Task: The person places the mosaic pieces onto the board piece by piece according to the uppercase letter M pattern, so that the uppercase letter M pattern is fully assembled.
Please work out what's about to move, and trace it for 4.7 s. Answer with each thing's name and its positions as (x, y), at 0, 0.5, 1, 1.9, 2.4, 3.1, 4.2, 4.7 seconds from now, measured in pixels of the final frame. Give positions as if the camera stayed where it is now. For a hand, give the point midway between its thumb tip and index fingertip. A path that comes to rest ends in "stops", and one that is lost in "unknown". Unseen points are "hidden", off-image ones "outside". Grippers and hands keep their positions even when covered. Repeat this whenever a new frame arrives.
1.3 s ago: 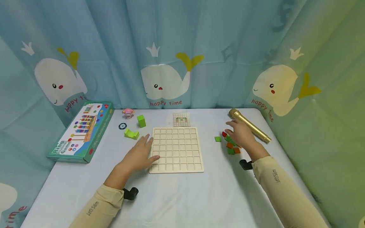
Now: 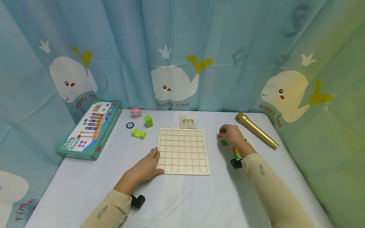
red quarter-circle mosaic tile: (220, 134) (200, 133) (181, 136) (170, 143) stops
right hand: (227, 134) (207, 132) (189, 136) (176, 142) (179, 139) (219, 133) (246, 141) (246, 142)

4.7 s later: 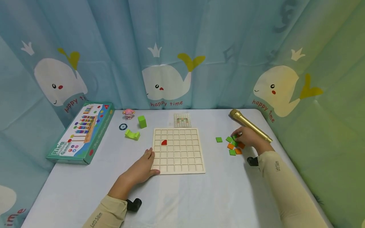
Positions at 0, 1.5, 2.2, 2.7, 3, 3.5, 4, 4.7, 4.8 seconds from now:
green square mosaic tile: (234, 137) (191, 136) (178, 140) (172, 141) stops
right hand: (241, 138) (199, 134) (185, 138) (178, 140) (176, 141) (177, 141) (196, 137) (228, 138) (232, 139)

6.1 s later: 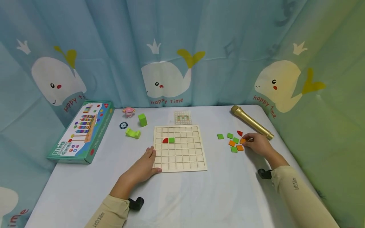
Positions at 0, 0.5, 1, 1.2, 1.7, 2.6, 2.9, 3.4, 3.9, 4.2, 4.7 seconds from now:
orange square mosaic tile: (243, 141) (236, 136) (213, 134) (205, 135) (188, 137) (178, 140) stops
right hand: (249, 142) (243, 136) (221, 133) (213, 134) (196, 135) (184, 138) (184, 139) (199, 134) (223, 132) (234, 134) (242, 139)

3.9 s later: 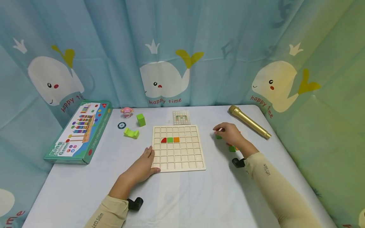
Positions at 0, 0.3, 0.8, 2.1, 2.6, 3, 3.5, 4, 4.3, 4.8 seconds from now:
green square mosaic tile: (234, 140) (234, 139) (234, 139) (224, 133) (210, 133) (199, 134) (191, 137) (185, 139) stops
right hand: (221, 132) (232, 133) (240, 138) (231, 133) (217, 132) (207, 133) (199, 135) (192, 137) (189, 138) (189, 139)

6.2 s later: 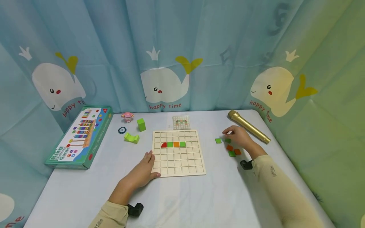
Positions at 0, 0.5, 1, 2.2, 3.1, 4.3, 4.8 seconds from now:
red quarter-circle mosaic tile: hidden hidden (238, 137) (225, 131) (207, 136) (189, 143) (188, 144)
right hand: (231, 135) (242, 136) (243, 138) (232, 132) (214, 135) (195, 142) (195, 143)

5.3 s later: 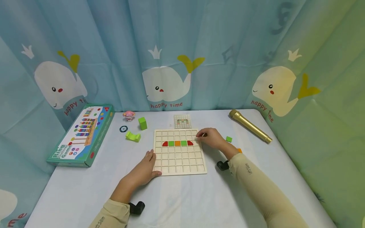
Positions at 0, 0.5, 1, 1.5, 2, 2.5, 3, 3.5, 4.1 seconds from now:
green square mosaic tile: (229, 139) (229, 139) (229, 139) (229, 139) (229, 138) (224, 138) (213, 137) (204, 139) (195, 141)
right hand: (204, 138) (219, 135) (232, 137) (236, 140) (236, 139) (232, 137) (222, 136) (212, 138) (203, 140)

